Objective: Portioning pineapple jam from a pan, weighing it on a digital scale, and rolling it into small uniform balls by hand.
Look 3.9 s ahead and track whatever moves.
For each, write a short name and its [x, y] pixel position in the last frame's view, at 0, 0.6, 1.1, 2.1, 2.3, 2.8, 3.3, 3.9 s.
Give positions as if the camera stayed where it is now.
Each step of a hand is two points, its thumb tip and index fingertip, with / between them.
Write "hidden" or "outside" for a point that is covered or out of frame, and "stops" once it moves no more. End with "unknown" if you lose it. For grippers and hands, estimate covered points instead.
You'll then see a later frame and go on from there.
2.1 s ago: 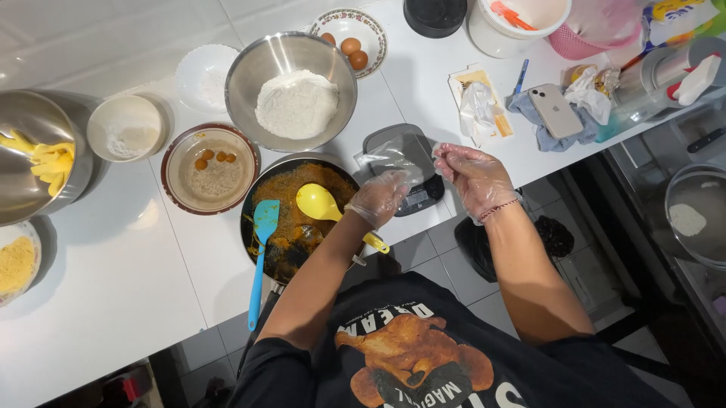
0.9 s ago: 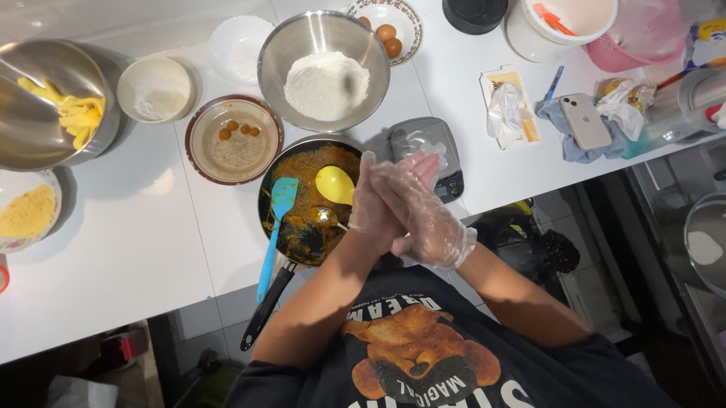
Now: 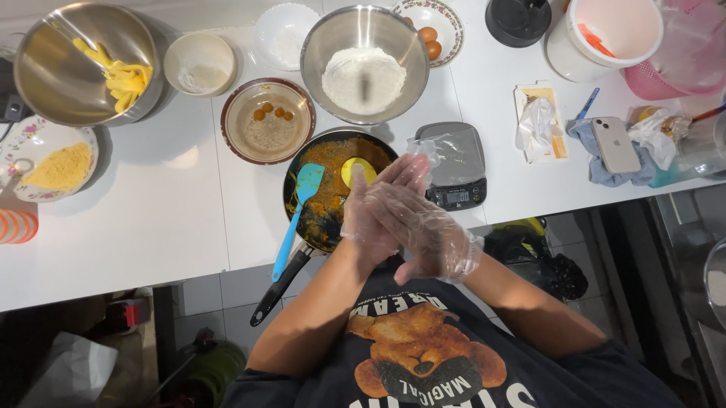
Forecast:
left hand: [353, 167]/[408, 154] [344, 174]/[402, 159] [357, 172]/[401, 161] [324, 179]/[371, 162] [308, 184]/[361, 169] [280, 184]/[333, 174] [268, 190]/[322, 171] [172, 234]/[212, 201]
right hand: [401, 293]/[365, 200] [388, 267]/[360, 179] [391, 281]/[361, 194] [348, 236]/[331, 214] [328, 247]/[318, 220] [314, 264]/[301, 221] [304, 238]/[296, 226] [294, 159]/[295, 153]

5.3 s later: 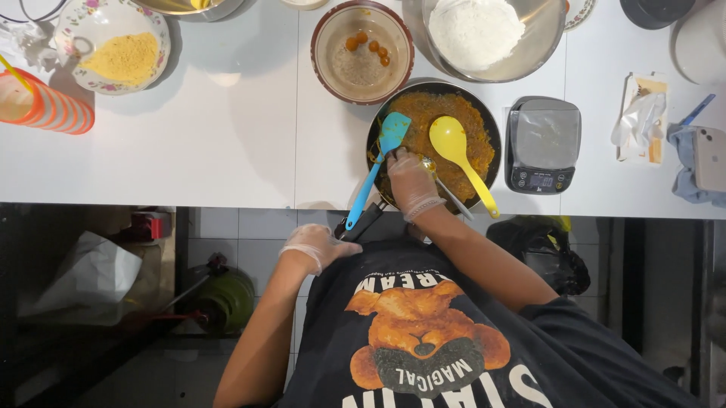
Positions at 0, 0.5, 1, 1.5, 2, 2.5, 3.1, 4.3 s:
small pineapple jam ball: hidden [396, 180] [431, 185] [483, 163] [524, 146] [557, 132] [573, 131] [573, 131]
left hand: [364, 251]/[329, 247] [360, 249]/[336, 248] [408, 179]/[419, 171] [446, 192]/[439, 185] [439, 188]/[443, 183] [412, 179]/[411, 176] [437, 177]/[432, 167] [449, 182]/[441, 176]
right hand: [398, 166]/[395, 159] [394, 189]/[394, 179] [445, 181]/[440, 170] [441, 196]/[436, 182] [494, 174]/[490, 163] [579, 126]/[571, 121] [435, 188]/[440, 174] [449, 184]/[449, 179]

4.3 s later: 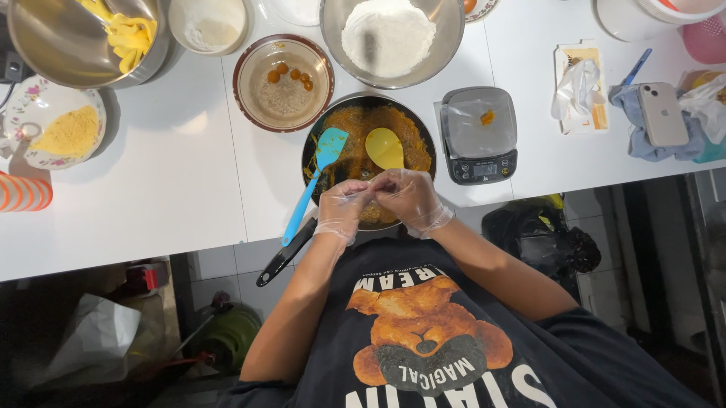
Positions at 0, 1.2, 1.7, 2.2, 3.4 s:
small pineapple jam ball: [487, 118] [487, 118] [487, 118] hidden [462, 162]
left hand: [379, 189]/[372, 185] [353, 190]/[354, 186] [348, 188]/[333, 176] [476, 196]/[465, 155] [426, 126]/[472, 121]
right hand: [372, 192]/[369, 188] [453, 134]/[452, 135] [367, 200]/[365, 197] [483, 125]/[470, 106] [461, 167]/[453, 151]

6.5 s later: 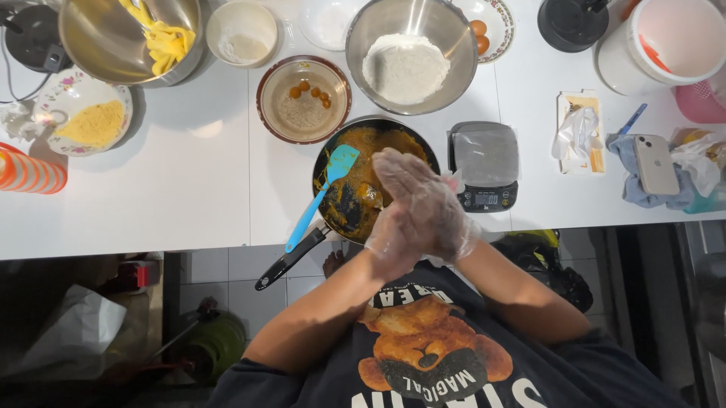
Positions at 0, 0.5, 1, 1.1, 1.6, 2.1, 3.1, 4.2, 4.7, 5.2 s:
small pineapple jam ball: hidden hidden hidden [401, 192] [376, 192] [332, 133] [314, 122] stops
small pineapple jam ball: hidden hidden hidden hidden hidden hidden hidden [360, 217] [344, 213] hidden
left hand: [453, 190]/[408, 168] [375, 162]/[417, 150] [395, 158]/[423, 137] [393, 149]/[427, 139] [354, 152]/[400, 153] [204, 203]/[230, 185] [262, 244]/[252, 203] [291, 271]/[280, 261] [339, 220]/[332, 190] [378, 204]/[374, 195]
right hand: [438, 185]/[423, 161] [390, 212]/[382, 156] [389, 199]/[373, 155] [423, 177]/[395, 146] [381, 198]/[371, 164] [329, 103]/[312, 130] [352, 220]/[354, 206] [366, 217]/[364, 210] [357, 218]/[360, 200] [366, 206]/[365, 200]

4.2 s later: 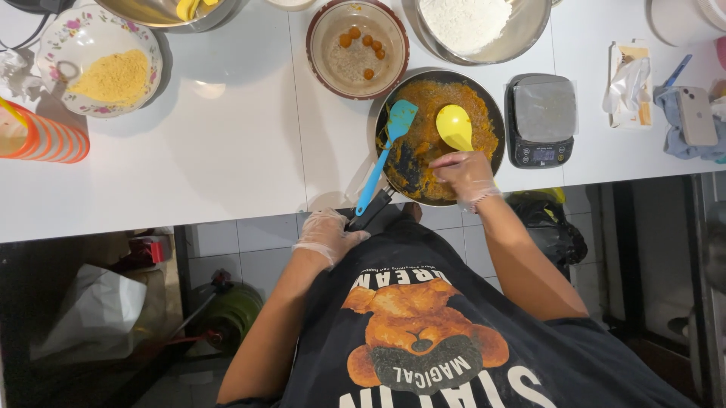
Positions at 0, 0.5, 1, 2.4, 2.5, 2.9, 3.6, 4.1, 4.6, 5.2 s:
small pineapple jam ball: [437, 175] [449, 168] hidden [566, 108] [566, 108] [566, 108] [595, 104] [617, 100] [616, 127] hidden
clear plastic sheet: [544, 109] [544, 109] [544, 109] [544, 109] [544, 109] [544, 109] [542, 100] [557, 104] [553, 109] [561, 105]
left hand: [366, 234]/[346, 224] [436, 176]/[422, 146] [461, 160]/[454, 151] [420, 168]/[415, 160] [425, 166]/[417, 158] [495, 170]/[474, 115] [551, 174]/[549, 133] [551, 164]/[539, 133] [537, 147]/[527, 132] [550, 131]/[545, 104]
right hand: [435, 175]/[431, 168] [451, 175]/[451, 156] [457, 162]/[459, 155] [642, 88]/[640, 85] [645, 92]/[644, 87] [605, 103]/[608, 96] [538, 115]/[538, 109] [618, 100]/[604, 91] [617, 114]/[602, 113] [593, 125]/[582, 119]

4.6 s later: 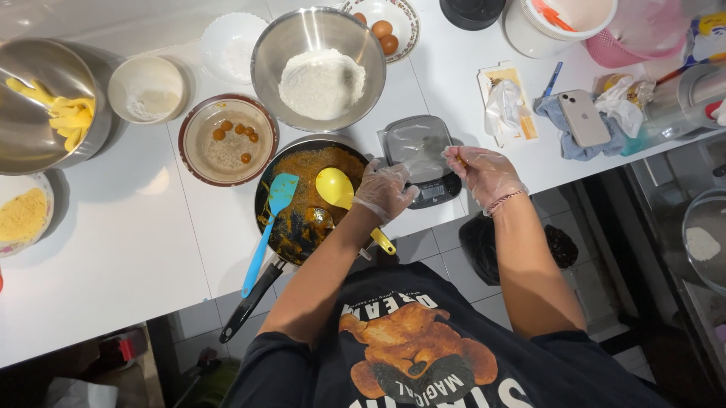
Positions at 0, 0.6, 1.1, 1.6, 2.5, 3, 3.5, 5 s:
small pineapple jam ball: [461, 162] hidden hidden hidden [317, 231] hidden hidden [350, 220]
left hand: [414, 188]/[408, 174] [402, 178]/[392, 154] [329, 156]/[377, 141] [409, 221]/[401, 195] [293, 193]/[328, 170] [288, 198]/[319, 176] [279, 197]/[312, 172] [262, 216]/[304, 191]
right hand: [463, 149]/[454, 149] [440, 165]/[429, 161] [358, 257]/[365, 184] [357, 273]/[331, 185] [373, 217]/[314, 179] [319, 301]/[296, 218] [315, 309]/[319, 204] [358, 182]/[337, 202]

